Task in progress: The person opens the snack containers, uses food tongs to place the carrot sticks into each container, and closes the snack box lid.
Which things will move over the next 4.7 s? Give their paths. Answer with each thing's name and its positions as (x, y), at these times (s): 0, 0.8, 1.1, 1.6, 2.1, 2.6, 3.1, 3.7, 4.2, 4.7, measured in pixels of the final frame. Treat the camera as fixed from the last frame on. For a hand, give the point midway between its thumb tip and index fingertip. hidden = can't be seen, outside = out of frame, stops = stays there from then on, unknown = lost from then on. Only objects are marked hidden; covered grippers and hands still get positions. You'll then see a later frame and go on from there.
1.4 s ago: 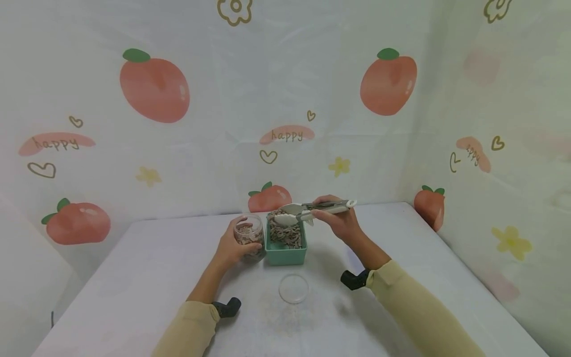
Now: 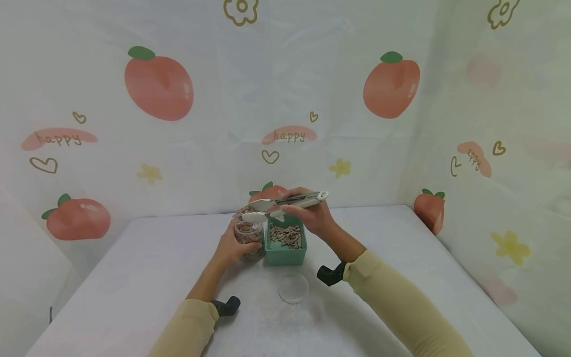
metal food tongs with white tips: (283, 205) (281, 209) (281, 209) (285, 206) (299, 202) (314, 207) (313, 214) (312, 218) stops
right hand: (280, 203) (278, 207) (279, 206) (284, 204) (298, 198) (311, 204) (308, 212) (306, 221) stops

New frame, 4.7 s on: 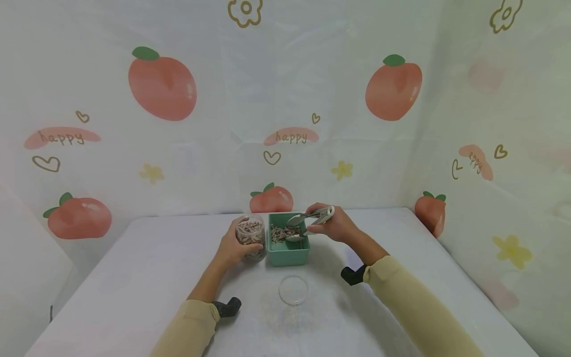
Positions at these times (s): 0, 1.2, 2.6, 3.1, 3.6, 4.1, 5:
metal food tongs with white tips: (310, 221) (309, 221) (305, 198) (287, 203) (284, 208) (289, 206) (313, 207)
bunch of brownish snack sticks: hidden (287, 232) (269, 206) (248, 212) (249, 221) hidden hidden
right hand: (305, 223) (306, 219) (302, 197) (285, 200) (281, 206) (288, 202) (312, 205)

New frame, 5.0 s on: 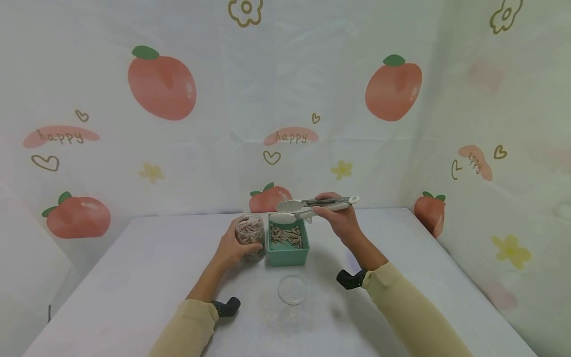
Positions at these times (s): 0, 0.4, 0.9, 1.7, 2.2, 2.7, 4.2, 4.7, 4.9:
metal food tongs with white tips: (313, 207) (314, 217) (309, 222) (307, 223) (305, 222) (302, 220) (307, 198) (288, 201) (286, 203)
bunch of brownish snack sticks: hidden hidden hidden hidden hidden (281, 230) (271, 203) (250, 207) (248, 209)
right hand: (311, 204) (313, 214) (307, 219) (305, 220) (302, 219) (298, 220) (303, 196) (286, 198) (283, 200)

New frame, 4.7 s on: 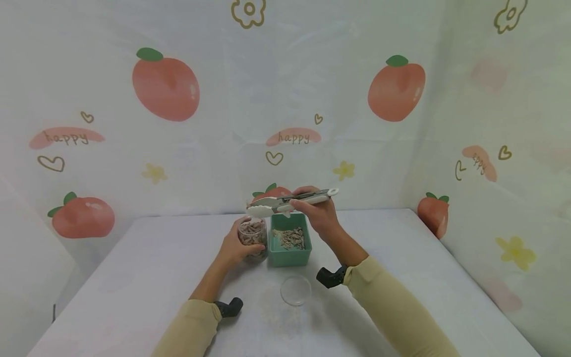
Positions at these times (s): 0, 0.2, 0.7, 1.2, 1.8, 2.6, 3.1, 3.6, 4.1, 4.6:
metal food tongs with white tips: (291, 201) (289, 203) (289, 204) (285, 209) (284, 209) (286, 209) (305, 203) (317, 210) (318, 215) (317, 219)
bunch of brownish snack sticks: (252, 207) (251, 209) (251, 212) (252, 220) hidden hidden hidden hidden hidden hidden
right hand: (288, 199) (286, 201) (287, 201) (281, 205) (280, 205) (283, 205) (303, 200) (313, 207) (314, 214) (311, 220)

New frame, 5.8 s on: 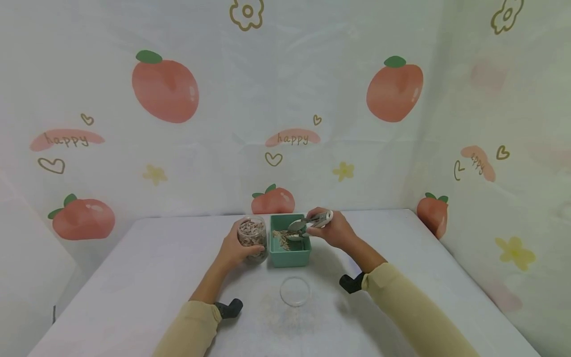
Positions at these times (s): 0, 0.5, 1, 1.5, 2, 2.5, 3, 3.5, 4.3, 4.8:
metal food tongs with white tips: (309, 223) (308, 222) (310, 218) (312, 210) (304, 202) (286, 205) (286, 206) (286, 204) (293, 207) (314, 212)
bunch of brownish snack sticks: (291, 234) (289, 233) (286, 228) (282, 217) (271, 209) (250, 215) (251, 220) hidden hidden hidden
right hand: (305, 226) (306, 222) (309, 216) (310, 209) (299, 200) (282, 202) (283, 203) (284, 201) (295, 202) (315, 208)

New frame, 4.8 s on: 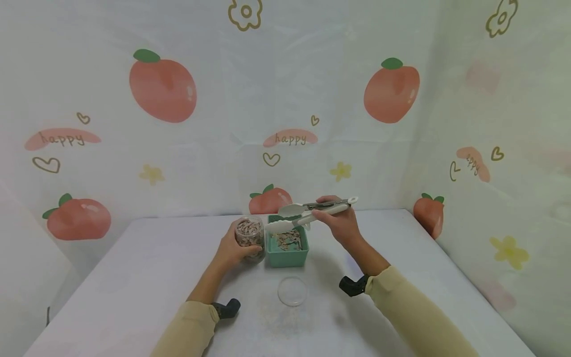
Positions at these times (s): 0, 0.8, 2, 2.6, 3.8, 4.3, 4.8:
metal food tongs with white tips: (312, 212) (320, 224) (360, 222) (358, 223) (360, 236) (359, 239) (359, 245)
right hand: (312, 208) (321, 220) (366, 220) (360, 221) (372, 241) (370, 254) (370, 257)

